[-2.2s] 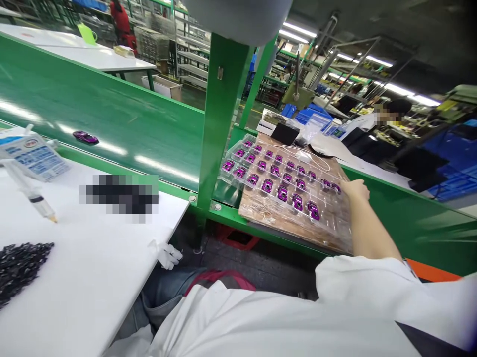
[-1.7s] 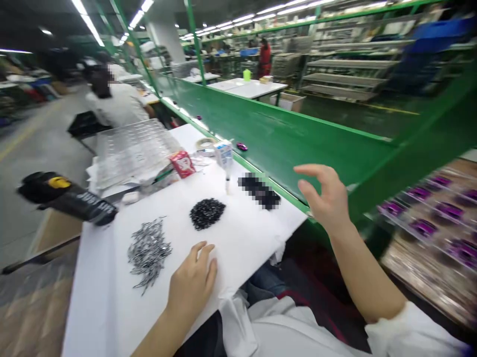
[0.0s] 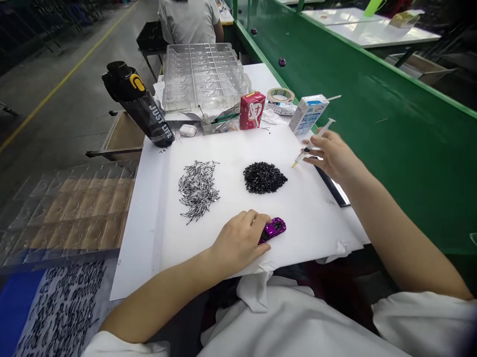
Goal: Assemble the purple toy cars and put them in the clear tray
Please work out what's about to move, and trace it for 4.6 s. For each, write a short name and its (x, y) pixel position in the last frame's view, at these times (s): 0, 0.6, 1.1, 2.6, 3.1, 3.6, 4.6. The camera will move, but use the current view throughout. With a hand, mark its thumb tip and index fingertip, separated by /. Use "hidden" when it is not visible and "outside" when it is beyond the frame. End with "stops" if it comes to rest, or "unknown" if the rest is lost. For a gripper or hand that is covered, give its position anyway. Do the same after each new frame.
purple toy car: (271, 230) (265, 219) (262, 220) (265, 220) stops
glue syringe: (317, 161) (326, 196) (318, 204) hidden hidden (342, 122) (311, 138)
left hand: (264, 244)/(268, 224) (259, 224)/(259, 219) (259, 223)/(258, 218) (258, 224)/(257, 219) stops

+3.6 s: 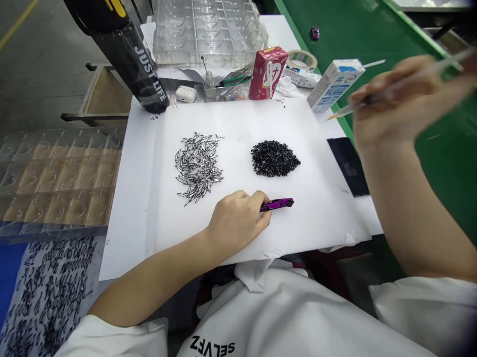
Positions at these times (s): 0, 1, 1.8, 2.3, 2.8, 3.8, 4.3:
purple toy car: (276, 205) (277, 206) (276, 204) (273, 205) (274, 206) (276, 219) (276, 219)
glue syringe: (395, 89) (339, 111) stops
white wiping cloth: (253, 273) (253, 273) (253, 273) (253, 273) (253, 273) (261, 273) (267, 286)
thin black trim strip: hidden hidden hidden hidden hidden (212, 176) (292, 283)
left hand: (265, 211)/(265, 204) (264, 211)/(264, 205) (264, 211)/(265, 203) (265, 209)/(263, 205) (265, 211)/(263, 206) (252, 277)/(251, 272) (278, 289)/(272, 288)
right hand: (425, 60)/(337, 115) (280, 175)/(281, 177) (294, 183)/(295, 186) (277, 209)/(273, 209) (277, 211)/(274, 212) (222, 178)/(209, 177) (304, 293)/(300, 294)

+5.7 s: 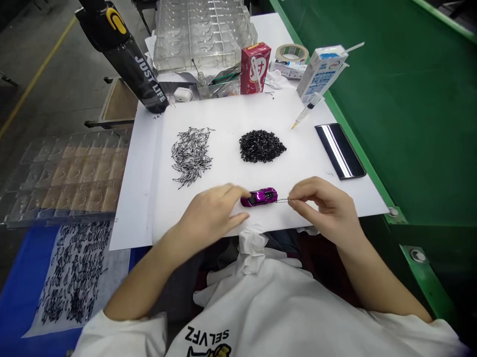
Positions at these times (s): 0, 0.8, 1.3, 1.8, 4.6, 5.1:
purple toy car: hidden hidden hidden hidden (370, 46) (426, 39)
thin black trim strip: (282, 200) (260, 182) hidden hidden hidden hidden
left hand: (243, 217)/(245, 202) (253, 183)/(255, 183) (247, 189)/(251, 191) (250, 195)/(256, 195) (241, 185)/(248, 187) (243, 193)/(250, 189)
right hand: (292, 202)/(291, 202) (267, 183)/(265, 185) (270, 178)/(263, 175) (272, 184)/(261, 178) (344, 77)/(355, 70) (390, 71)/(397, 72)

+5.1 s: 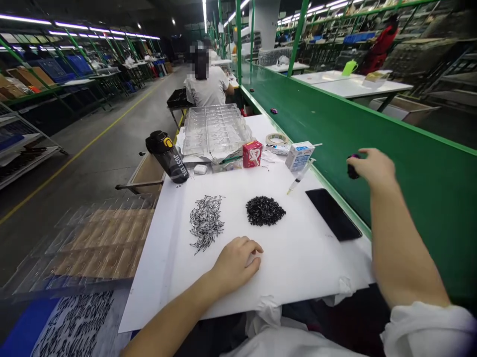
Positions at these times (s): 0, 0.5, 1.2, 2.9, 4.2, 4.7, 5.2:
purple toy car: (353, 166) (271, 256) (272, 254) stops
glue syringe: (300, 177) (300, 177) (290, 228) hidden (326, 198) (304, 179) (304, 179)
left hand: (256, 259)/(261, 254) (272, 273)/(267, 240) (264, 255)/(263, 251) stops
right hand: (349, 160)/(355, 159) (285, 219)/(289, 222) (309, 232)/(290, 244) unknown

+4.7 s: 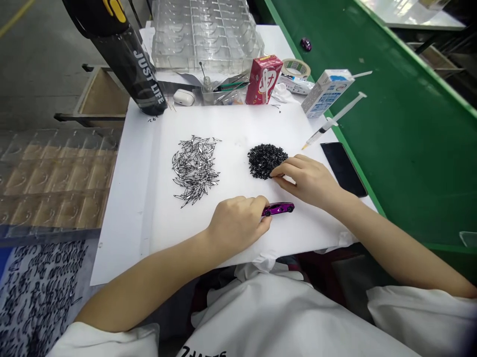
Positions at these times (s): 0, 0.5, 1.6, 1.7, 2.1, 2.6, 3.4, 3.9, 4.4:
purple toy car: (277, 209) (278, 208) (272, 209) (272, 207) (275, 207) (275, 207) (276, 219) stops
white wiping cloth: (258, 266) (258, 266) (258, 266) (258, 266) (258, 266) (258, 266) (254, 268) (248, 283) (274, 275)
thin black trim strip: hidden hidden hidden hidden hidden hidden (211, 180) (235, 197) hidden
left hand: (264, 213)/(263, 208) (265, 214)/(262, 208) (267, 214)/(262, 207) (267, 214)/(261, 208) (267, 213)/(260, 208) (266, 215)/(260, 209) (237, 275)/(235, 265) (240, 275)/(245, 291) (296, 283)/(290, 272)
right hand: (279, 176)/(275, 177) (271, 175)/(273, 177) (284, 208)/(285, 213) (280, 209)/(282, 214) (276, 213)/(277, 213) (280, 212)/(276, 211) (216, 183)/(212, 182) (241, 202)/(235, 198) (296, 276)/(286, 276)

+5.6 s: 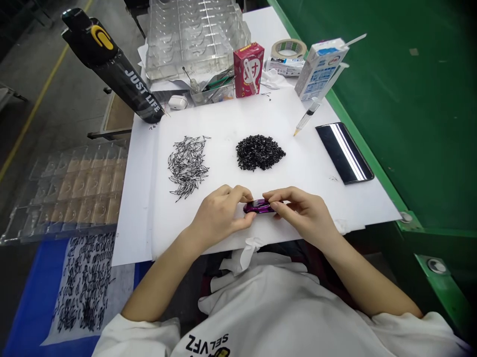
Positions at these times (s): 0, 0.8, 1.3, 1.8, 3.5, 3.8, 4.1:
purple toy car: (301, 37) (301, 37) (301, 37) (301, 37) (301, 37) (301, 37) (352, 63)
left hand: (249, 213)/(251, 201) (253, 205)/(255, 208) stops
right hand: (274, 203)/(271, 204) (278, 199)/(271, 192) (279, 201)/(270, 194) (273, 214)/(265, 198) unknown

